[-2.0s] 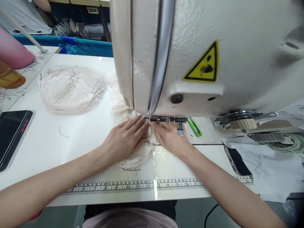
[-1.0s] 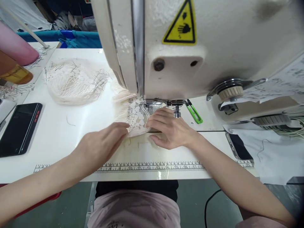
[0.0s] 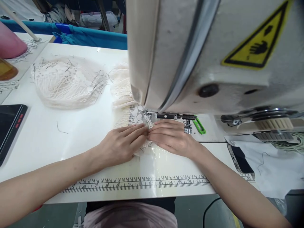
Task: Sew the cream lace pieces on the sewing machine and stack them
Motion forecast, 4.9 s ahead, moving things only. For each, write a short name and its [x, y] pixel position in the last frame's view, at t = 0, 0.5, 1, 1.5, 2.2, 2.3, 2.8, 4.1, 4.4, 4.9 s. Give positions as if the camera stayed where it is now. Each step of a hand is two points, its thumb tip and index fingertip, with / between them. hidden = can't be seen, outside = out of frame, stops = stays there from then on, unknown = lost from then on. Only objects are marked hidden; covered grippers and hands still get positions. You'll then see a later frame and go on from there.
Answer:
cream lace piece: [135, 127] [135, 126] [134, 125] [132, 121] [132, 118] [132, 118] [132, 116] [130, 114] [129, 113] [129, 111]
left hand: [142, 144]/[147, 136] [142, 142]/[150, 134] [140, 138]/[151, 134] [133, 136]/[141, 131] [136, 133]/[145, 121] [137, 133]/[146, 121] [142, 134]/[150, 122] [137, 130]/[145, 121] [139, 130]/[145, 120] [141, 131]/[145, 119]
right hand: [153, 141]/[148, 142] [156, 135]/[151, 136] [157, 133]/[150, 133] [150, 133]/[144, 133] [155, 128]/[148, 128] [156, 127]/[148, 128] [158, 124]/[151, 124] [153, 128]/[146, 129] [154, 128]/[147, 129] [156, 127]/[149, 129]

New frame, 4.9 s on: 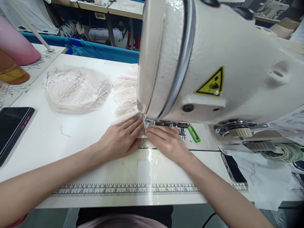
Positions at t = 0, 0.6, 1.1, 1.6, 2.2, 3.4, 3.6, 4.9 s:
left hand: [140, 137]/[144, 126] [143, 137]/[145, 127] [142, 138]/[147, 132] [139, 134]/[142, 131] [140, 135]/[145, 128] [143, 136]/[146, 127] [143, 135]/[147, 126] [143, 135]/[145, 125]
right hand: [154, 134]/[147, 135] [155, 132]/[150, 132] [156, 132]/[148, 127] [154, 133]/[147, 132] [152, 134]/[146, 135] [154, 129]/[150, 128] [153, 128]/[150, 128] [147, 136]/[147, 125]

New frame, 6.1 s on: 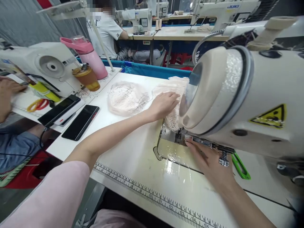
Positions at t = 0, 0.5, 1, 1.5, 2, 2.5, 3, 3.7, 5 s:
cream lace piece: [169, 119] [173, 113] [173, 113] [173, 113] hidden hidden hidden hidden hidden
cream lace piece: [127, 98] [127, 98] [122, 105] [159, 155] [162, 169] [165, 153] [164, 151] [167, 144] [165, 143]
right hand: [192, 153]/[185, 141] [191, 149]/[183, 141] [189, 145]/[185, 143] [189, 145]/[185, 141] [193, 154]/[179, 153] [189, 149]/[179, 145] [188, 149]/[179, 145] [190, 151]/[180, 145] unknown

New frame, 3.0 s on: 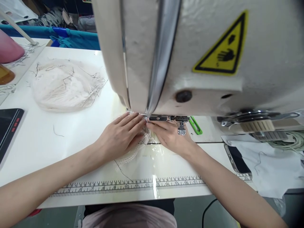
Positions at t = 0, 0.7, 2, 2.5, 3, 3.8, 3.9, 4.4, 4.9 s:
cream lace piece: [132, 137] [132, 129] [130, 129] [131, 127] [131, 123] [130, 120] stops
left hand: [143, 134]/[147, 121] [140, 147]/[144, 131] [136, 133]/[147, 125] [133, 133]/[146, 124] [136, 135]/[147, 122] [130, 131]/[143, 124] [129, 131]/[142, 124] [131, 130]/[141, 121] [135, 132]/[141, 121]

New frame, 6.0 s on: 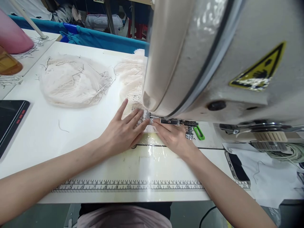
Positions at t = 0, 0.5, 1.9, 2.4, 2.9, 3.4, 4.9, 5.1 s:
cream lace piece: [136, 113] [134, 115] [135, 121] [135, 124] [135, 124] [135, 122] [131, 115] [131, 115]
left hand: [143, 129]/[149, 121] [141, 129]/[141, 131] [139, 139]/[150, 126] [137, 138]/[149, 125] [142, 139]/[150, 124] [143, 139]/[151, 124] [142, 130]/[144, 128] [142, 130]/[146, 126]
right hand: [159, 129]/[149, 124] [157, 129]/[150, 127] [146, 143]/[144, 145] [145, 143]/[144, 145] [153, 137]/[148, 142] [158, 134]/[153, 139] [157, 129]/[150, 132] [156, 129]/[150, 130]

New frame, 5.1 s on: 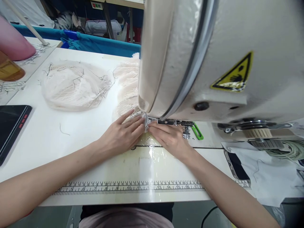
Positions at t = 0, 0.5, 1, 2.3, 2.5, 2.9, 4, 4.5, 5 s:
cream lace piece: [130, 117] [130, 116] [130, 114] [132, 112] [132, 112] [132, 111] [128, 100] [128, 100] hidden
cream lace piece: [75, 85] [75, 85] [75, 85] [75, 85] [75, 85] [75, 85] [80, 86] hidden [97, 216]
left hand: [141, 131]/[145, 127] [142, 133]/[149, 125] [143, 133]/[148, 124] [143, 131]/[147, 122] [142, 131]/[147, 122] [142, 131]/[147, 122] [71, 81]/[74, 89] unknown
right hand: [154, 129]/[149, 131] [155, 128]/[150, 126] [155, 126]/[152, 121] [151, 133]/[149, 123] [151, 131]/[149, 122] [154, 130]/[152, 122] unknown

